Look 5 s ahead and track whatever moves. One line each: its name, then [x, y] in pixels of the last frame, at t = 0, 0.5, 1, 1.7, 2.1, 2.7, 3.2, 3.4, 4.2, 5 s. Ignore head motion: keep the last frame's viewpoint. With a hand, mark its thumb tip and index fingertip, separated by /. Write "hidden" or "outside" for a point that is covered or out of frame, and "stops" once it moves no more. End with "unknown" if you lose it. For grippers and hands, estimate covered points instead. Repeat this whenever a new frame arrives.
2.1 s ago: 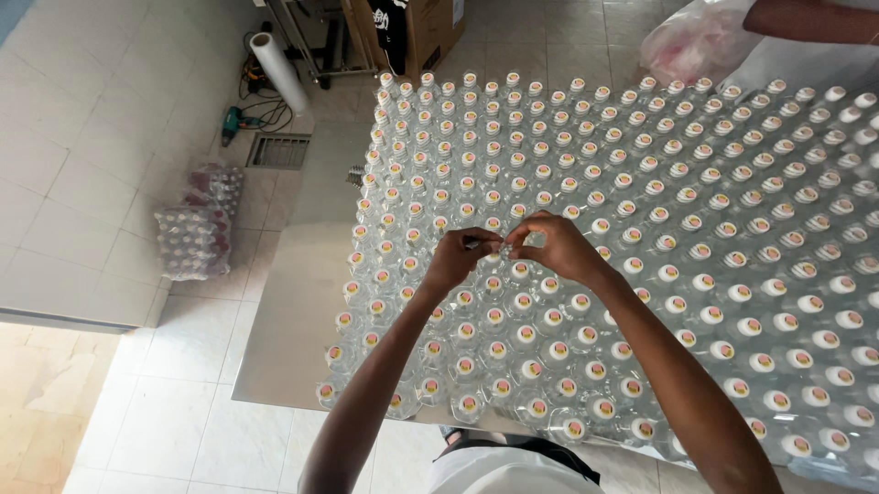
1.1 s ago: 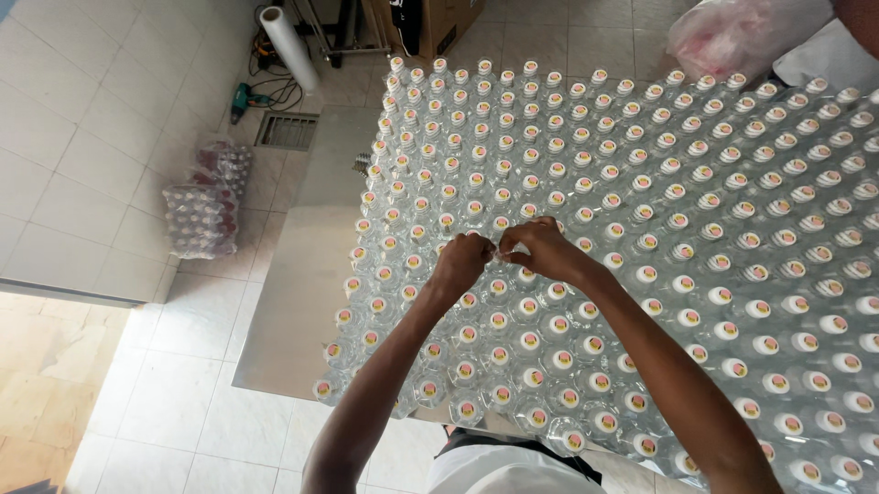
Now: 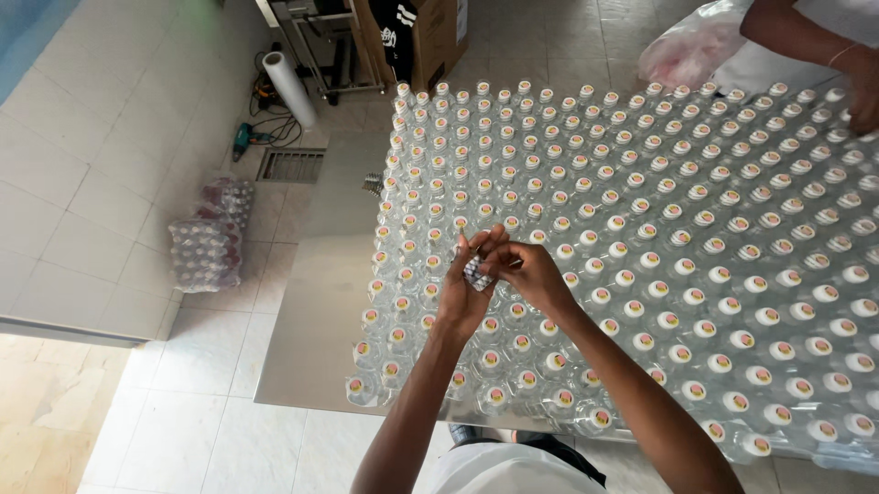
bundle of patterned plastic cap seals: [477, 272] [480, 280] [498, 272] [526, 221] [520, 224] [518, 217] [513, 216] [510, 216] [501, 215] [481, 279]
clear plastic cap seal: hidden [488, 262] [521, 252] [562, 218] [557, 224] [552, 220] [541, 227] [540, 228] [543, 232] hidden
left hand: [460, 239]/[485, 234] [461, 248]/[488, 239] [481, 243]/[500, 248] [556, 220]/[555, 223] [545, 224]/[546, 231] [543, 218]/[543, 215] [534, 224]/[530, 228] [530, 229]/[529, 233] [515, 220]/[517, 216] [479, 252]/[497, 241]
right hand: [484, 268]/[486, 265] [490, 271]/[491, 265] [533, 255]/[532, 248] [568, 216]/[570, 210] [566, 227]/[564, 220] [563, 222]/[566, 218] [554, 223]/[558, 219] [553, 225]/[557, 220] [548, 233]/[549, 231] [529, 250]/[524, 241]

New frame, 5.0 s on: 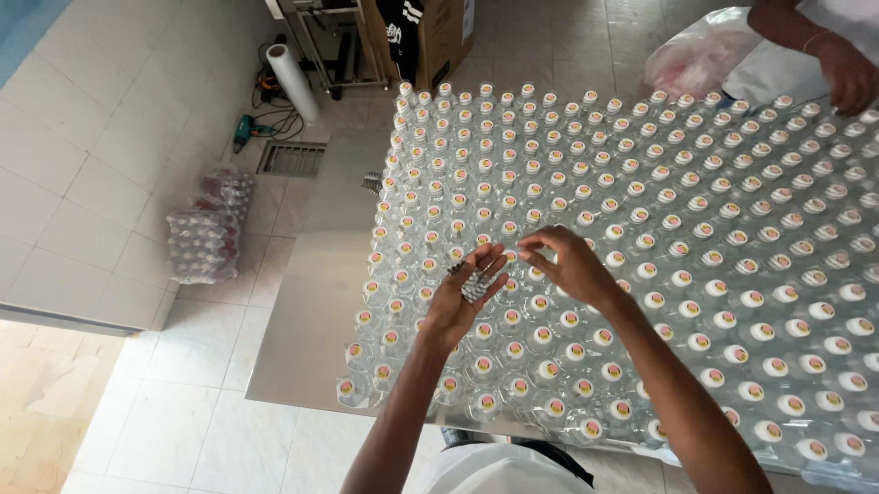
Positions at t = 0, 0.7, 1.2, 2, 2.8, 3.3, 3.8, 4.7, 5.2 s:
bundle of patterned plastic cap seals: [474, 285] [494, 290] [514, 259] hidden [483, 262] [486, 291] [494, 306] [525, 296] [527, 291]
clear plastic cap seal: hidden [529, 286] [547, 267] [541, 266] [537, 269] hidden hidden hidden hidden
clear plastic cap seal: hidden hidden hidden hidden hidden hidden [499, 290] [565, 302] [579, 294]
left hand: [473, 258]/[491, 247] [518, 281]/[527, 285] [542, 263]/[542, 260] [530, 262]/[537, 262] [494, 263]/[503, 258] [482, 257]/[503, 251] [479, 269]/[506, 272] [552, 298]/[552, 306] [561, 290]/[554, 287]
right hand: [524, 258]/[519, 248] [533, 300]/[539, 277] [558, 273]/[561, 264] [553, 268]/[558, 267] [540, 284]/[531, 256] [496, 291]/[499, 275] [499, 298]/[504, 291] [567, 303]/[569, 295] [581, 299]/[583, 293]

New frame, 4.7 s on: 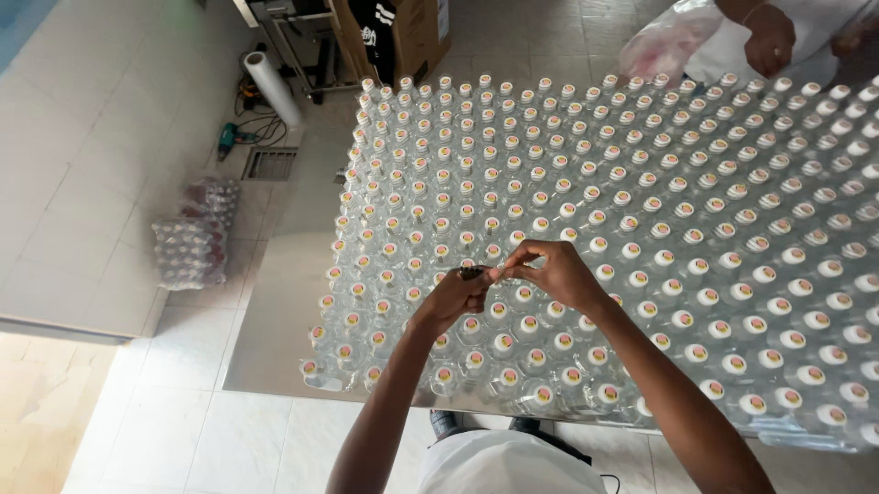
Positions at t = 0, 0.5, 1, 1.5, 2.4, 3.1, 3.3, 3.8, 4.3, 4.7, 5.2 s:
bundle of patterned plastic cap seals: [471, 273] [475, 269] hidden hidden hidden [436, 286] [436, 278] [481, 281] [497, 281] stops
clear plastic cap seal: [500, 273] [517, 267] [498, 268] [495, 276] [469, 279] [462, 293] [462, 293] hidden hidden hidden hidden
left hand: [496, 273]/[497, 281] [506, 266]/[502, 264] [485, 271]/[485, 270] [483, 280]/[481, 278] [456, 284]/[462, 279] [453, 288]/[458, 283] [459, 268]/[464, 267] [466, 251]/[490, 247] [484, 257]/[506, 254] [485, 253]/[511, 246] [482, 251]/[504, 251]
right hand: [506, 275]/[507, 268] [523, 273]/[526, 267] [504, 269]/[508, 267] [503, 281]/[500, 278] [497, 296]/[486, 286] [490, 294]/[484, 275] [489, 294]/[485, 271] [481, 284]/[487, 274] [501, 279]/[506, 272] [505, 274]/[506, 264] [519, 267]/[519, 259]

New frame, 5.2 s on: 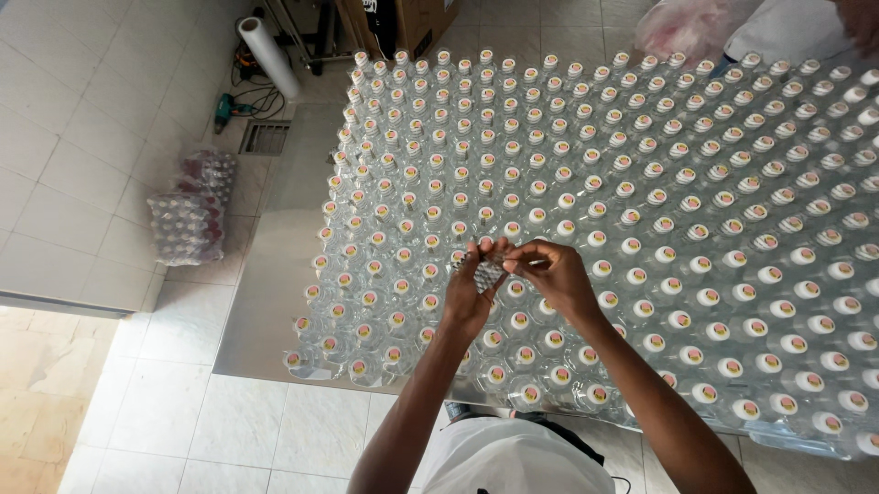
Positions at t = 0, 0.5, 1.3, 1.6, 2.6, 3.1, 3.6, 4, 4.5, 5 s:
bundle of patterned plastic cap seals: [485, 274] [494, 246] hidden hidden [470, 275] [470, 281] [485, 276] [505, 259] [471, 279] [461, 287]
clear plastic cap seal: [500, 261] [533, 248] [515, 248] [511, 253] hidden hidden hidden hidden hidden hidden
clear plastic cap seal: hidden hidden hidden hidden hidden [479, 259] [511, 259] [541, 264] [504, 281] [488, 299]
left hand: [470, 246]/[493, 247] [527, 249]/[530, 249] [507, 245]/[509, 246] [505, 255]/[507, 252] [464, 240]/[489, 226] [457, 243]/[486, 245] [475, 245]/[495, 248] [535, 261]/[539, 266] [500, 281]/[496, 278] [477, 297]/[477, 298]
right hand: [508, 265]/[508, 256] [535, 248]/[535, 237] [527, 247]/[530, 246] [521, 261]/[522, 257] [473, 269]/[478, 257] [489, 265]/[488, 260] [522, 266]/[525, 256] [547, 264]/[548, 257] [515, 289]/[517, 287] [494, 295]/[501, 295]

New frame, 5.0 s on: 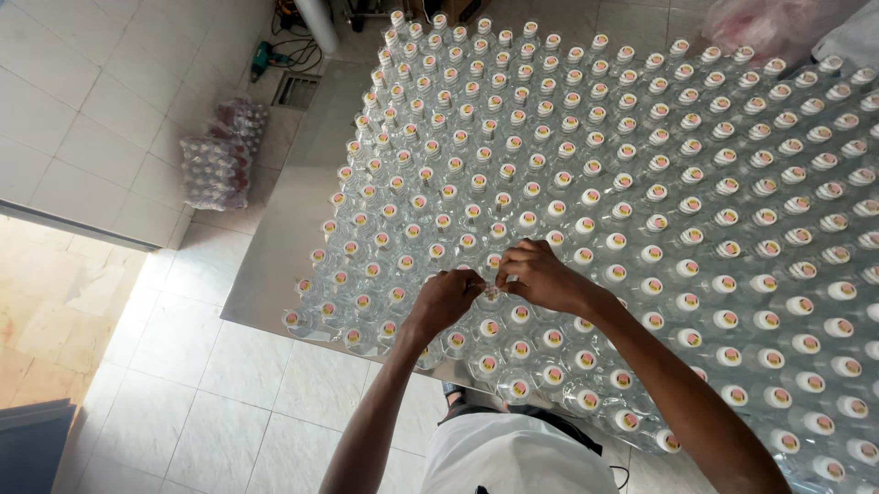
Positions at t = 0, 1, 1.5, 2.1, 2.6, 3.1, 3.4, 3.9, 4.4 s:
bundle of patterned plastic cap seals: [465, 274] [442, 288] [460, 294] [501, 269] [504, 266] [500, 263] [499, 263] [500, 262] hidden
clear plastic cap seal: hidden hidden [472, 280] [536, 281] [541, 275] [538, 271] [534, 271] [531, 270] [524, 273]
left hand: [481, 286]/[481, 287] [450, 266]/[471, 255] [463, 262]/[492, 253] [528, 277]/[533, 275] [531, 275]/[533, 274] [530, 271]/[527, 263] [525, 268]/[525, 264] [523, 267]/[523, 263] [520, 272]/[522, 271]
right hand: [498, 287]/[506, 288] [480, 289]/[477, 279] [480, 283]/[489, 280] [541, 289]/[545, 279] [543, 279]/[548, 263] [543, 274]/[545, 272] [537, 273]/[538, 264] stops

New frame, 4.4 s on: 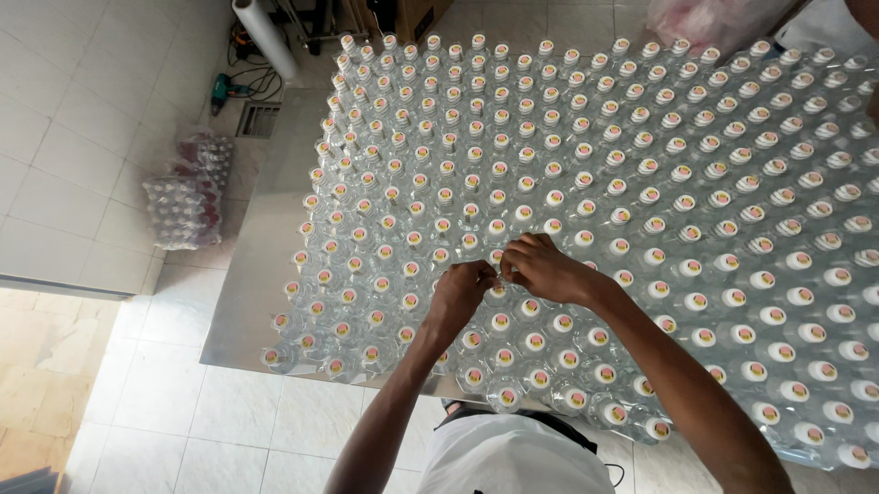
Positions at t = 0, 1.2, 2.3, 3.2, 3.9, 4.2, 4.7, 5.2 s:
bundle of patterned plastic cap seals: hidden [421, 285] [448, 336] [515, 344] [466, 329] hidden hidden hidden
clear plastic cap seal: [497, 283] [466, 306] hidden hidden hidden hidden hidden hidden
clear plastic cap seal: hidden hidden [454, 315] [545, 350] [497, 320] [496, 318] [498, 327] [492, 324]
left hand: [494, 282]/[496, 280] [445, 289]/[450, 275] [431, 298]/[459, 295] [540, 345]/[542, 354] [489, 323]/[485, 320] [487, 321]/[485, 319] [491, 330]/[490, 321] [489, 331]/[493, 315]
right hand: [509, 279]/[514, 277] [502, 303]/[494, 281] [456, 321]/[460, 308] [563, 357]/[565, 349] [508, 323]/[513, 315] [505, 318]/[510, 310] [507, 336]/[513, 330] [506, 335]/[504, 321]

